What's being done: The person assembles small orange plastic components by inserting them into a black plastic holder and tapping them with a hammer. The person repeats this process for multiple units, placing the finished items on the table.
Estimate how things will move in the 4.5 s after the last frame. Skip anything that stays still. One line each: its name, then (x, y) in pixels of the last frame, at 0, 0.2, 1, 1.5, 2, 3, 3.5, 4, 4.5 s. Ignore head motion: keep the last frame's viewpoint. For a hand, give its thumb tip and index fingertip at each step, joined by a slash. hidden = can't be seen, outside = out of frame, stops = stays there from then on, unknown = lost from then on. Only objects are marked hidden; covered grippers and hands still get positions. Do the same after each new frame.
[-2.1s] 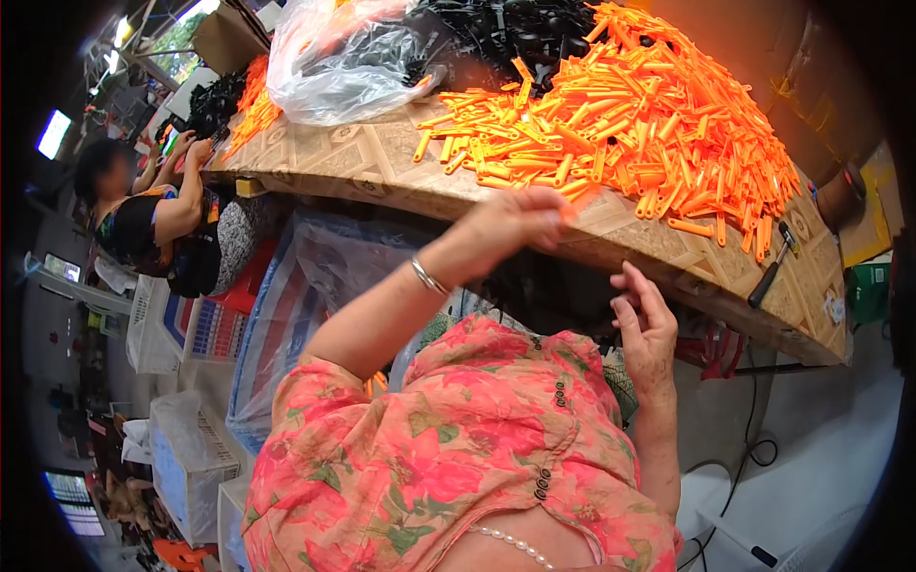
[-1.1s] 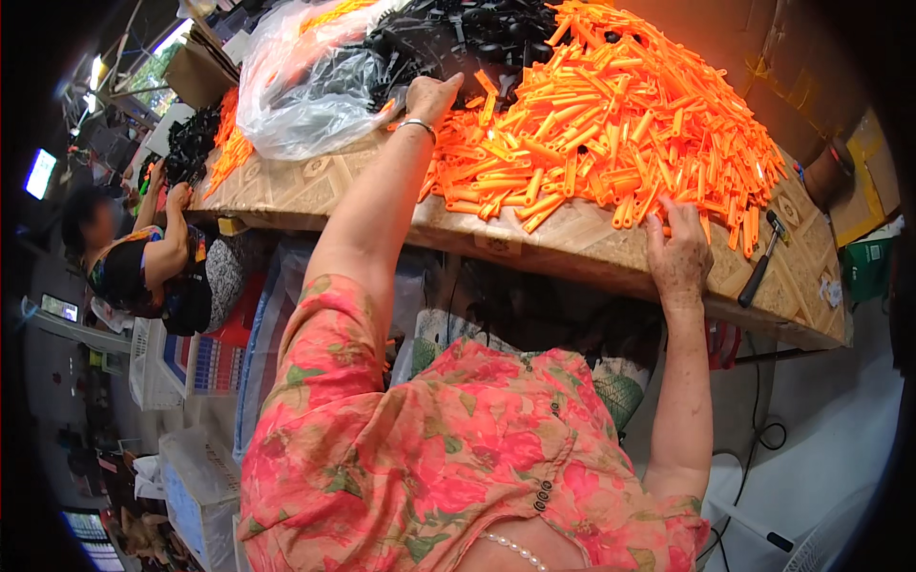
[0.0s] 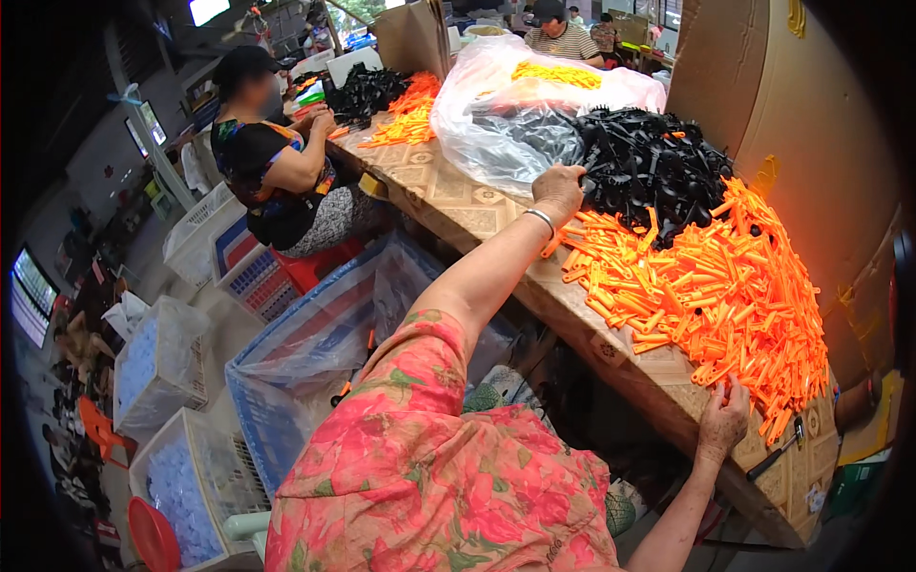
black plastic pasta server: hidden hidden hidden (665, 279) (637, 407) (655, 371) (650, 373) (655, 387) (653, 384)
orange plastic handle half: hidden hidden hidden hidden (728, 400) (724, 412) (720, 435) (672, 423) (667, 424)
left hand: (568, 185)/(581, 171) (567, 169)/(572, 158) (560, 145)/(573, 132) (661, 272)/(673, 264) (647, 398)/(650, 407) (659, 368)/(670, 376) (656, 380)/(664, 381) (662, 404)/(668, 402) (661, 404)/(664, 406)
right hand: (724, 386)/(732, 376) (723, 385)/(732, 375) (724, 385)/(732, 374) (736, 393)/(762, 371) (658, 432)/(667, 415) (710, 418)/(722, 412) (720, 446)/(728, 437) (675, 441)/(681, 430) (663, 437)/(671, 419)

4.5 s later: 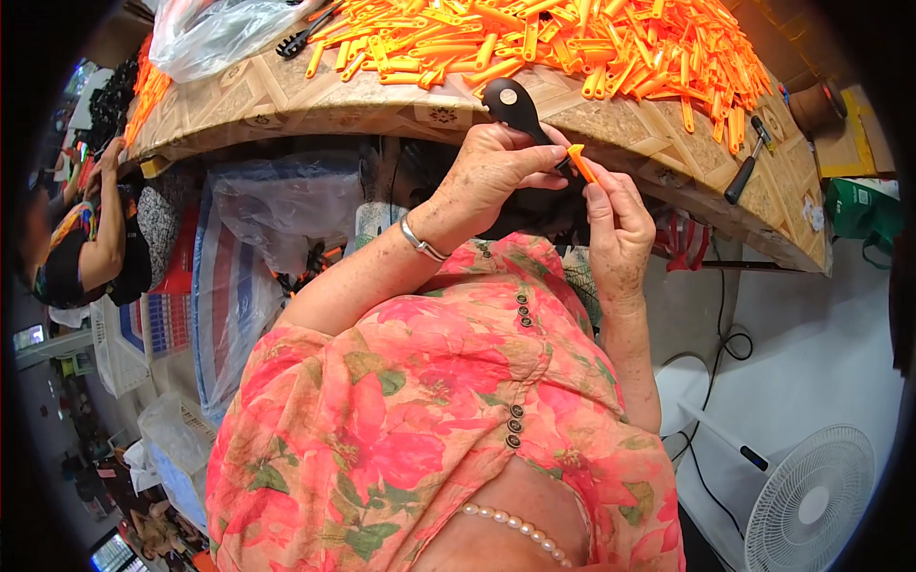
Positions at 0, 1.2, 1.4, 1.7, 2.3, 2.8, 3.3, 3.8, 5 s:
black plastic pasta server: (532, 126) (538, 133) (539, 136) (538, 136) (541, 137) (550, 143) (544, 149) (548, 145) (525, 132)
orange plastic handle half: (584, 167) (607, 196) (612, 196) (612, 196) (613, 193) (604, 194) (590, 202) (589, 197) (589, 192)
left hand: (559, 146)/(566, 146) (569, 156)/(579, 147) (573, 165)/(584, 154) (573, 166)/(582, 155) (576, 169)/(586, 157) (584, 196)/(592, 170) (580, 208)/(583, 186) (577, 192)/(586, 182) (554, 155)/(567, 153)
right hand: (589, 186)/(587, 159) (596, 196)/(607, 178) (599, 195)/(610, 179) (598, 194)/(607, 179) (598, 192)/(605, 179) (595, 194)/(600, 192) (586, 200)/(588, 204) (589, 194)/(589, 199) (589, 184)/(608, 175)

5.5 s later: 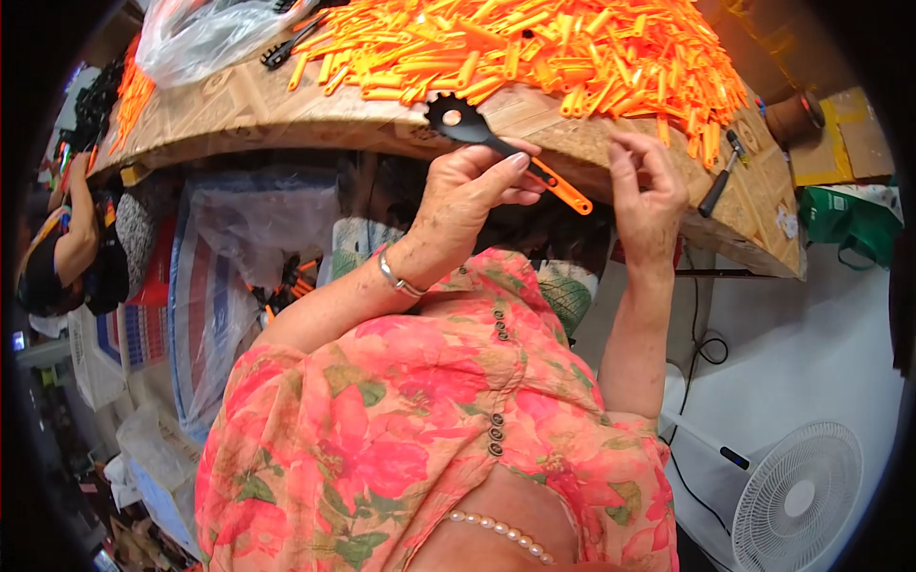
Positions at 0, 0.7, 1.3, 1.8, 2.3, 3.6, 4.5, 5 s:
black plastic pasta server: (487, 139) (471, 139) (470, 140) (477, 142) (515, 151) (505, 173) (513, 177) (513, 175)
orange plastic handle half: (561, 187) (543, 178) (541, 179) (547, 180) (580, 181) (536, 117) (529, 115) (526, 107)
small black-handled hammer: (721, 177) (721, 177) (721, 177) (721, 177) (721, 177) (731, 194) (575, 187) (562, 183)
left hand: (520, 156)/(535, 152) (500, 152)/(515, 147) (499, 155)/(513, 150) (503, 155)/(520, 151) (481, 146)/(516, 152) (513, 161)/(533, 164) (520, 158)/(534, 161) (519, 154)/(535, 159)
right hand: (611, 149)/(617, 138) (581, 135)/(587, 115) (558, 92)/(571, 62) (545, 192)/(554, 155) (584, 186)/(582, 182) (721, 210)/(725, 197) (596, 238)/(592, 193) (588, 226)/(578, 181)

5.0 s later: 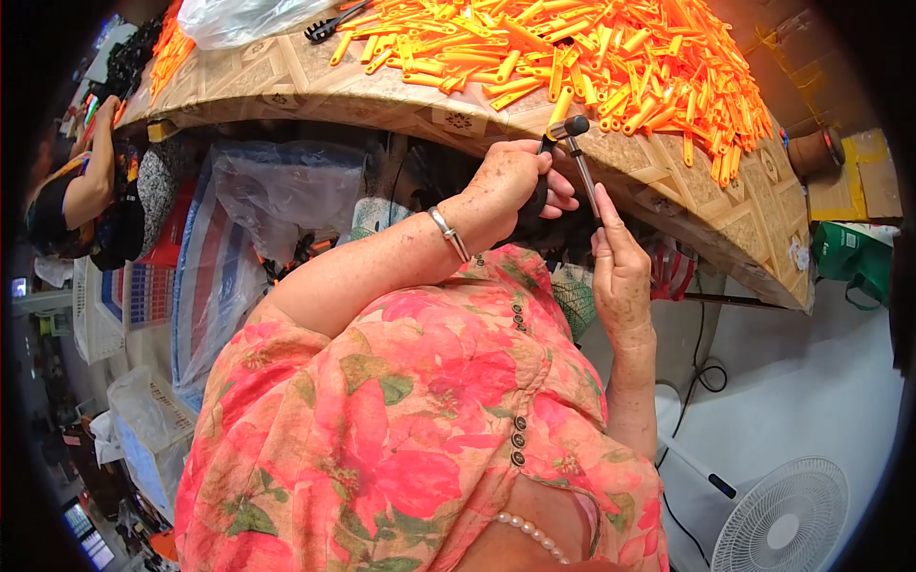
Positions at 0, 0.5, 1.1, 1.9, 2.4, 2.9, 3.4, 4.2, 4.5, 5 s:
black plastic pasta server: (541, 174) (543, 176) (541, 179) (583, 168) (599, 126) (527, 121) (527, 131) stops
orange plastic handle half: (561, 110) (558, 113) (554, 113) (645, 175) (656, 191) (587, 181) (580, 187) stops
orange plastic handle half: hidden hidden hidden hidden hidden hidden hidden hidden (691, 140) (610, 178)
small black-handled hammer: (588, 186) (590, 176) (590, 185) (741, 196) (736, 213) stops
left hand: (549, 154)/(564, 161) (551, 155)/(565, 162) (548, 154)/(562, 161) (577, 179)/(599, 158) (586, 155)/(586, 70) (547, 132)/(565, 140) (548, 139)/(562, 147) stops
right hand: (608, 231)/(604, 186) (609, 226)/(607, 179) (601, 231)/(602, 185) (713, 204)/(726, 188) (661, 195)/(655, 179) (663, 156)/(663, 143) (675, 142)/(699, 119) (691, 138)/(705, 126) (681, 136)/(688, 127) (622, 190)/(621, 164)

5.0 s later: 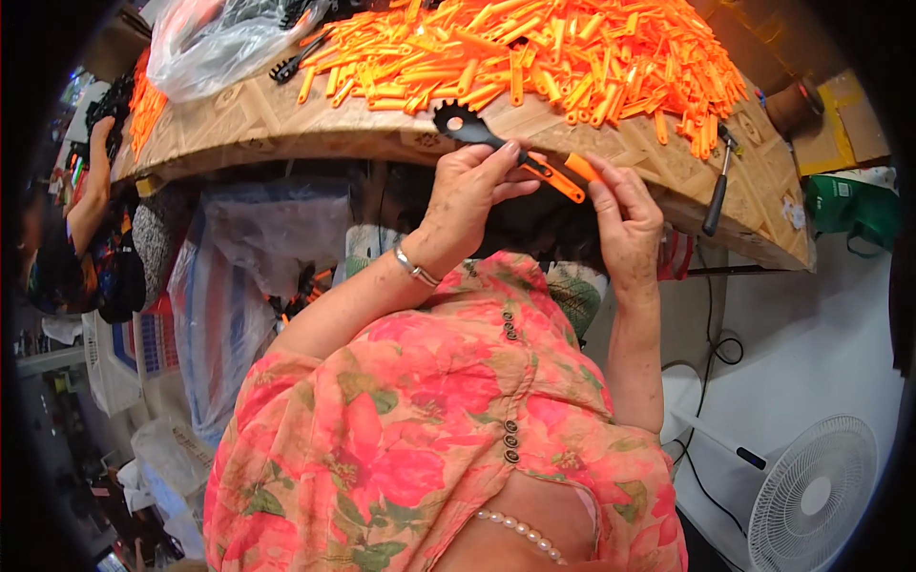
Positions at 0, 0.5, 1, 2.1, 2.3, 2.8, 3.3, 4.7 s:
black plastic pasta server: (490, 139) (509, 144) (510, 147) (509, 146) (522, 139) (503, 133) (507, 143) (525, 309)
orange plastic handle half: (554, 179) (567, 185) (568, 187) (570, 210) (576, 206) (567, 200) (575, 210) (487, 216)
orange plastic handle half: (585, 170) (567, 180) (568, 185) (572, 207) (577, 202) (573, 194) (579, 206) (496, 211)
left hand: (512, 145)/(529, 148) (532, 154)/(547, 156) (546, 175)/(553, 161) (550, 186)/(556, 167) (551, 183)/(557, 161) (535, 168)/(547, 152) (550, 184)/(554, 181) (542, 239)/(576, 212)
right hand: (599, 180)/(594, 154) (573, 195)/(577, 169) (563, 197)/(568, 170) (554, 200)/(567, 204) (558, 200)/(567, 202) (560, 203)/(575, 188) (562, 210)/(569, 198) (569, 217)/(537, 182)

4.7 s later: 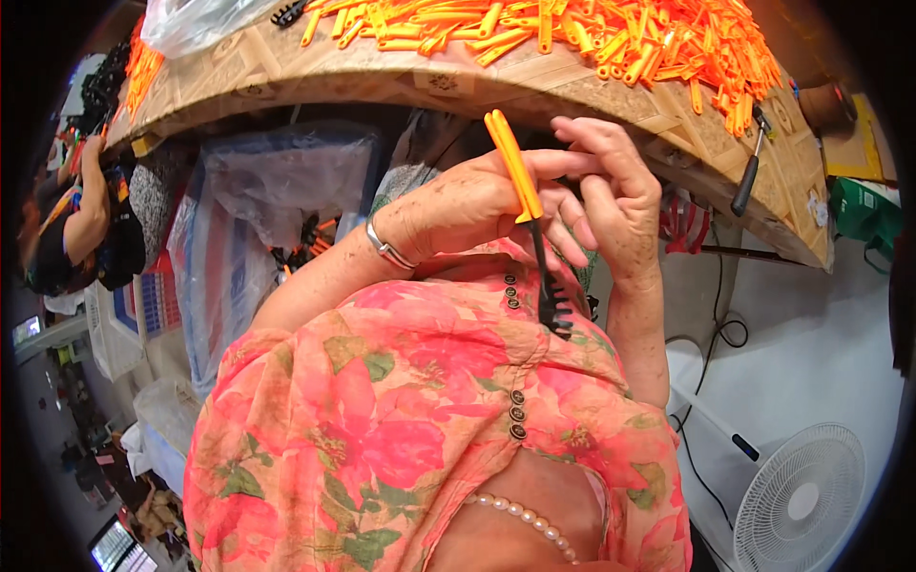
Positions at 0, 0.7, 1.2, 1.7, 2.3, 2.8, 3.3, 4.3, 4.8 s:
black plastic pasta server: (544, 272) (560, 226) (548, 169) (529, 133) (524, 129) (522, 128) (462, 150) hidden hidden
orange plastic handle half: (507, 167) (609, 148) (604, 99) (553, 66) (549, 68) (546, 71) (469, 72) hidden hidden
orange plastic handle half: (517, 163) (618, 151) (607, 97) (553, 63) (550, 64) (547, 67) (470, 69) hidden hidden
small black-handled hammer: (751, 163) (751, 163) (751, 163) (775, 166) (600, 130) (611, 113) (719, 120) (762, 145) (762, 145)
left hand: (568, 197)/(603, 172) (575, 151)/(615, 176) (566, 139)/(584, 135) (541, 104)/(549, 110) (538, 100)/(547, 109) (537, 100)/(544, 109) (462, 113)/(476, 107) (343, 88)/(323, 58) (309, 6)/outside
right hand: (596, 176)/(564, 134) (619, 153)/(594, 144) (699, 131)/(713, 115) (758, 178)/(769, 164) (617, 175)/(614, 122) (616, 162)/(619, 106) (700, 159)/(720, 124) (614, 97)/(618, 73) (525, 100)/(524, 73)

